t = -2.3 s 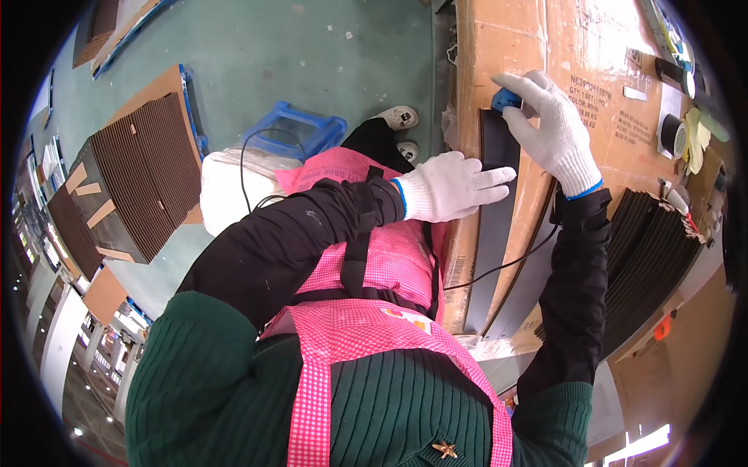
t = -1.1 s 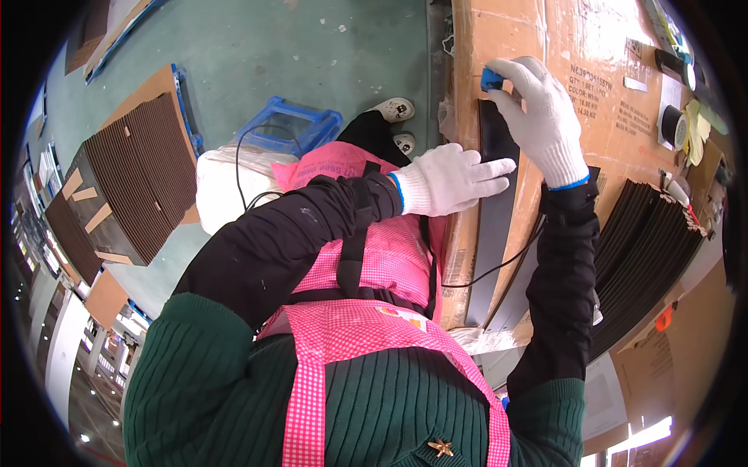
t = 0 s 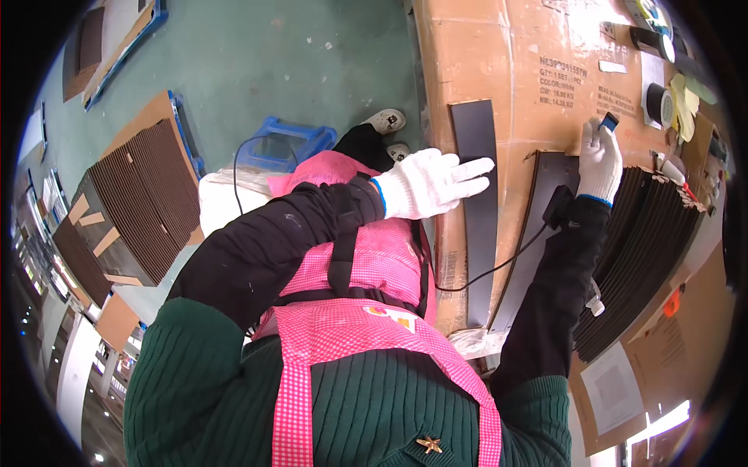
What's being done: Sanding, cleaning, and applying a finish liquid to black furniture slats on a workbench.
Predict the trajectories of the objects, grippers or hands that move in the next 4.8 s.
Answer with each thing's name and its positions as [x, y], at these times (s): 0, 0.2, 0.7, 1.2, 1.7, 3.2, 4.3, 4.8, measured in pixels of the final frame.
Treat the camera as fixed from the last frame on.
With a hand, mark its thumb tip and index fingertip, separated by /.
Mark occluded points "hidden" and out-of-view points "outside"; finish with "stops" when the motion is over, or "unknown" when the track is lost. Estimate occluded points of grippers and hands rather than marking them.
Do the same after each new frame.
black slat: [480, 212] [477, 213] [445, 189] [439, 231] [474, 227] [603, 299] [587, 276] [587, 276]
black slat: [534, 233] [534, 233] [534, 233] [534, 233] [534, 233] [534, 233] [498, 240] [503, 242]
white rag: [477, 342] [477, 342] [477, 342] [477, 342] [477, 342] [477, 342] [464, 329] [452, 326]
left hand: [453, 202]/[483, 184] [449, 203]/[476, 188] [428, 231]/[493, 218] [422, 213]/[471, 217] [456, 202]/[498, 192] [618, 273]/[634, 269] [505, 193]/[539, 200] [499, 193]/[532, 197]
right hand: [603, 126]/[601, 119] [597, 133]/[606, 137] [513, 252]/[519, 243] [416, 280]/[420, 275] [441, 284]/[442, 278] [480, 284]/[484, 288] [458, 307]/[470, 320] [453, 295]/[464, 311]

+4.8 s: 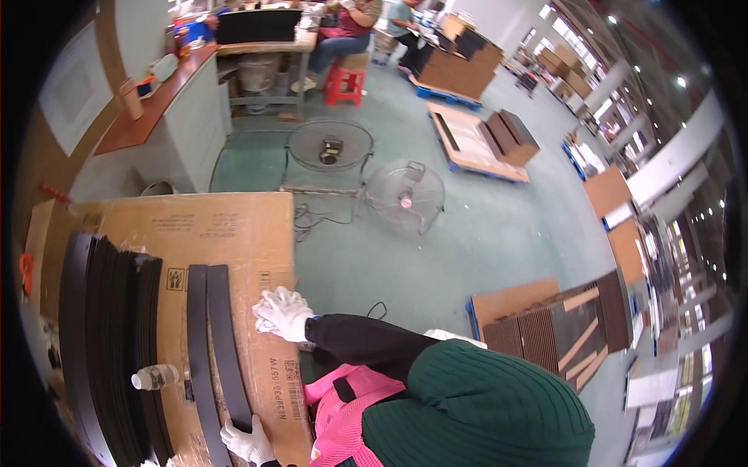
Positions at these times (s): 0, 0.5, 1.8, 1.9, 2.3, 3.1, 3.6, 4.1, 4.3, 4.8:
black slat: [226, 354] [270, 335] [280, 345] [282, 345] [284, 358] stops
white rag: [272, 311] [250, 358] [267, 210] [260, 210] [256, 254] [261, 370] [258, 355] [269, 393] [288, 448] [260, 295]
left hand: [254, 422]/[228, 424] [287, 395]/[258, 395] [294, 402]/[263, 402] [294, 402]/[263, 402] [293, 397]/[262, 398] [303, 461]/outside [302, 456]/outside [300, 456]/[301, 466] [295, 458]/outside [296, 463]/outside
right hand: [273, 331]/[258, 309] [256, 374]/[246, 364] [260, 216]/[263, 209] [249, 223]/[253, 216] [249, 264]/[252, 259] [266, 375]/[261, 372] [267, 364]/[262, 365] [282, 401]/[273, 404] [296, 444]/[294, 445] [255, 306]/[259, 302]

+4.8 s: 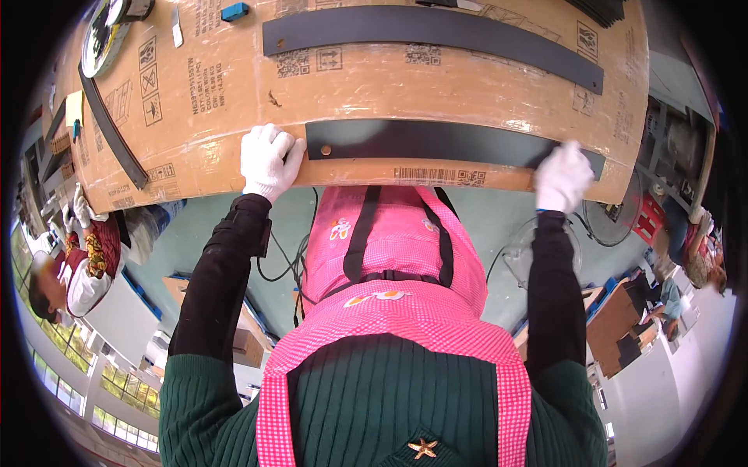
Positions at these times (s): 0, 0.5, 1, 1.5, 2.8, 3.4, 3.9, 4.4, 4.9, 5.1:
black slat: [453, 140] [485, 143] [415, 124] [302, 133] [358, 119] [355, 119] [353, 119] [348, 122] [360, 142] [364, 135]
blue sanding block: [235, 12] [235, 12] [235, 12] [235, 12] [504, 140] [498, 144] [508, 111] [544, 85] [599, 112] [602, 115]
white rag: [565, 162] [568, 156] [545, 133] [556, 122] [556, 122] [556, 122] [556, 122] [556, 122] [556, 122] [560, 116]
left hand: [299, 143]/[291, 148] [365, 146]/[361, 113] [342, 153]/[339, 109] [398, 142]/[384, 94] [397, 137]/[393, 93] unknown
right hand: [549, 143]/[550, 147] [555, 145]/[558, 149] [532, 125]/[544, 117] [353, 25]/[361, 21] [498, 145]/[505, 129] [490, 146]/[495, 132] [500, 112]/[507, 101] [534, 89]/[531, 79] [588, 107]/[608, 118] [526, 112]/[545, 91]

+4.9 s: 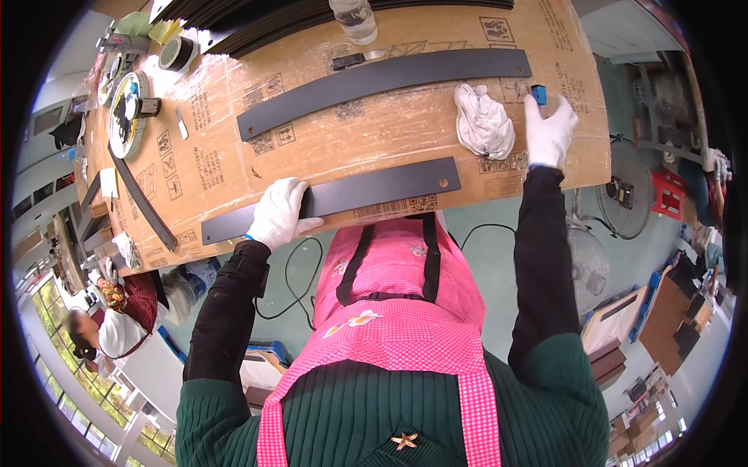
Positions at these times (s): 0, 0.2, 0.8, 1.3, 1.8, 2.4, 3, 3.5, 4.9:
black slat: [334, 196] [333, 189] [393, 173] [393, 177] [390, 180] [391, 179] [384, 181] [386, 179] [389, 187]
white rag: [483, 121] [480, 115] [544, 161] [534, 152] [389, 160] [439, 161] [377, 169] [407, 177] [330, 196]
left hand: [317, 220]/[301, 183] [306, 208]/[303, 186] [352, 160]/[349, 155] [339, 161]/[336, 160] [340, 164]/[337, 162] [338, 161]/[336, 160] [347, 160]/[343, 157] [241, 202]/[249, 203] [235, 186]/[258, 201]
right hand: [529, 96]/[557, 97] [468, 127]/[477, 100] [531, 163]/[543, 147] [527, 148]/[531, 139] [381, 167]/[379, 162] [434, 165]/[438, 159] [374, 179]/[371, 165] [421, 174]/[413, 166] [349, 208]/[342, 201]

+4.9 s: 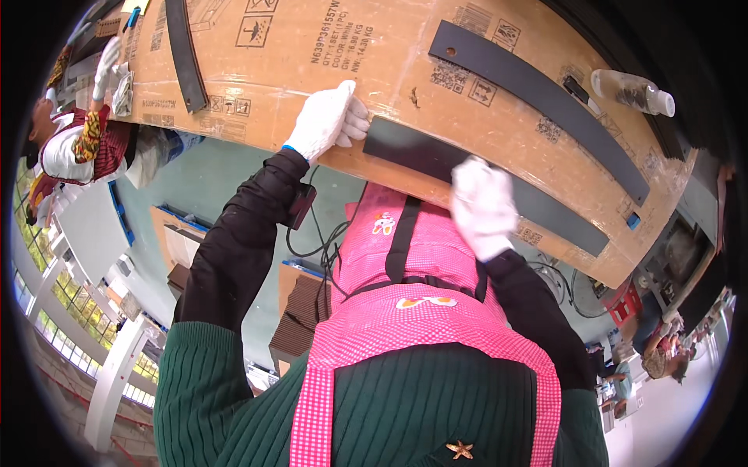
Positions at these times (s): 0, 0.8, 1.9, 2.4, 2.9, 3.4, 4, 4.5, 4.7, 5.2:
black slat: [485, 181] [496, 168] stops
white rag: [477, 184] [388, 123] [601, 253] [602, 250] [601, 247] [598, 250] [602, 258] stops
clear plastic bottle with white cap: [631, 92] [631, 92] [585, 208] [580, 224] [560, 221] [504, 266] [431, 232] [453, 223] [420, 214] [420, 202]
left hand: [350, 81]/[363, 115] [341, 51]/[346, 86] [583, 218]/[599, 205] [580, 232]/[586, 215] [564, 238]/[565, 204] [517, 283]/[516, 252] [458, 211]/[451, 209] [481, 200]/[475, 205] [443, 185]/[442, 190] [438, 170]/[442, 181]
right hand: [460, 189]/[457, 177] [383, 135]/[380, 123] [610, 249]/[613, 255] [609, 247]/[615, 252] [608, 244]/[615, 249] [609, 245]/[612, 247] [616, 251]/[612, 251] stops

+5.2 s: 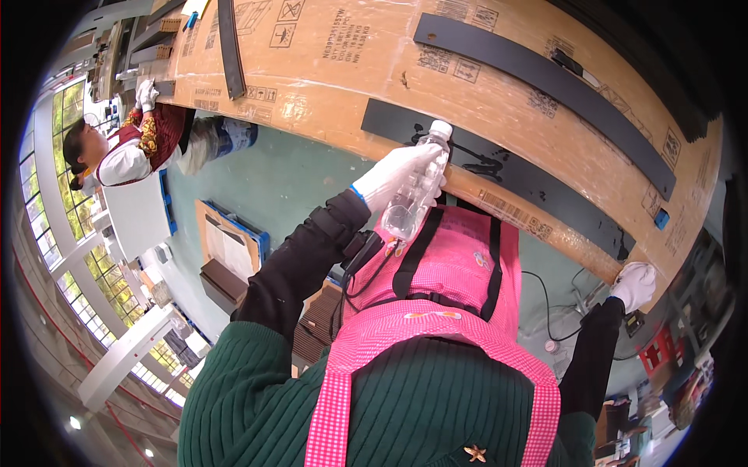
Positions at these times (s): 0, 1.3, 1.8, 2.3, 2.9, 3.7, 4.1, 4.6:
clear plastic bottle with white cap: [417, 182] [406, 173] [420, 198] [376, 178] [459, 202] [531, 236] [562, 259] [536, 232]
left hand: [432, 148]/[439, 163] [412, 136]/[425, 149] [431, 158]/[439, 178] [385, 144]/[391, 155] [472, 169]/[466, 188] [566, 220]/[552, 231] [593, 253]/[572, 256] [573, 220]/[555, 230]
right hand: [649, 265]/[644, 269] [648, 265]/[644, 271] [647, 266]/[643, 270] [643, 262]/[646, 265] [637, 253]/[644, 257] [641, 263]/[641, 267] stops

